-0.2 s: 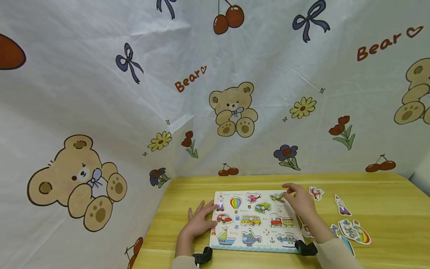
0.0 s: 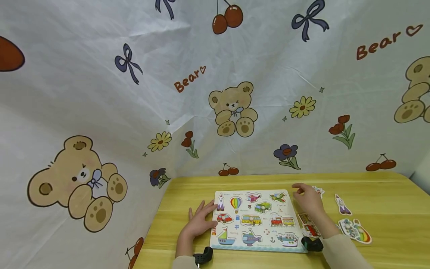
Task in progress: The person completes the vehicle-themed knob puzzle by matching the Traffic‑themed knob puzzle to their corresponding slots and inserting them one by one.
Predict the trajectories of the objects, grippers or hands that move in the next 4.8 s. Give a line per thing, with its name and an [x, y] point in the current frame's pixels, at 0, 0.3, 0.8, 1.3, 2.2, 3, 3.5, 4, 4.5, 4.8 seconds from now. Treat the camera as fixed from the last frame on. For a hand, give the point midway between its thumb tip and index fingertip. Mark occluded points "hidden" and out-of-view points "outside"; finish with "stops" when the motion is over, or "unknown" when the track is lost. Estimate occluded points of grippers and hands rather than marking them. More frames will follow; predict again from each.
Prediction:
pink helicopter puzzle piece: [318, 191] [318, 191] [318, 191] [315, 191] [313, 193] [311, 193] [308, 194] [300, 191] [285, 190] [277, 191]
right hand: [297, 191] [306, 190] [318, 188] [318, 191] [317, 193] [315, 194] [313, 196] [305, 192] [289, 192] [281, 193]

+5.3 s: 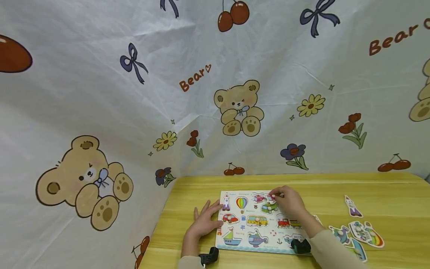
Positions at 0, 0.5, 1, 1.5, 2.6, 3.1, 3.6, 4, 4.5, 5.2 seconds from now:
pink helicopter puzzle piece: [272, 197] [264, 198] [260, 198] stops
right hand: [276, 197] [268, 198] [265, 198] [263, 198] [261, 199] [262, 200] [262, 198] [264, 200] [270, 199] [291, 198]

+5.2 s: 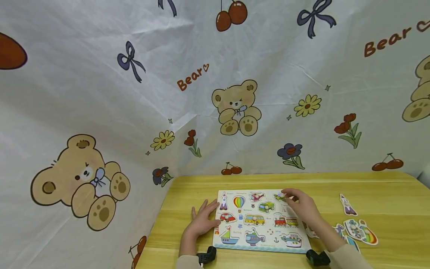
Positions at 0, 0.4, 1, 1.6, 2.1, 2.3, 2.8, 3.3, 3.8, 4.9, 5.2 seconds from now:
white and purple rocket puzzle piece: [347, 205] [347, 205] [347, 205] [347, 205] [346, 204] [346, 204] [345, 205] [345, 205] [345, 205] [339, 201] [325, 196]
right hand: [288, 197] [300, 196] [330, 194] [350, 196] [352, 199] [351, 201] [349, 202] [348, 203] [349, 204] [342, 200] [329, 195]

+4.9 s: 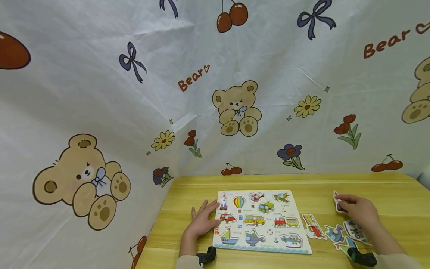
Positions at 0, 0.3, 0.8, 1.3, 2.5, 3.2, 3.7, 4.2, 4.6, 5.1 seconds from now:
white and purple rocket puzzle piece: [339, 202] [325, 197] [305, 192] [281, 195] [242, 200] [233, 204] [227, 203] [224, 203] stops
right hand: [342, 200] [329, 196] [307, 192] [283, 195] [244, 200] [234, 202] [230, 203] [228, 202] stops

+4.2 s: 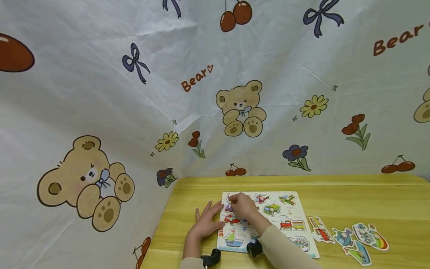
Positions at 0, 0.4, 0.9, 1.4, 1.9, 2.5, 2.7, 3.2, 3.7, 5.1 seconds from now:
right hand: [232, 203] [231, 203] [231, 204] [230, 205] [232, 205] [248, 202] [256, 201] [277, 202] [301, 202] [327, 223]

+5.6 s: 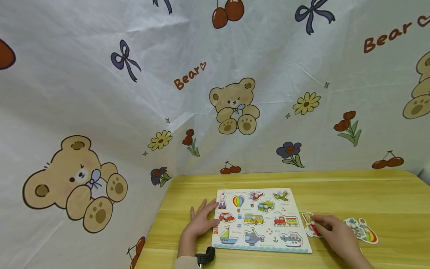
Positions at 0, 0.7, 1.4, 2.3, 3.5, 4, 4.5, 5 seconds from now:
red train puzzle piece: [312, 225] [312, 227] [314, 225] [299, 221] [285, 221] stops
right hand: [316, 223] [314, 227] [317, 224] [301, 220] [287, 222] stops

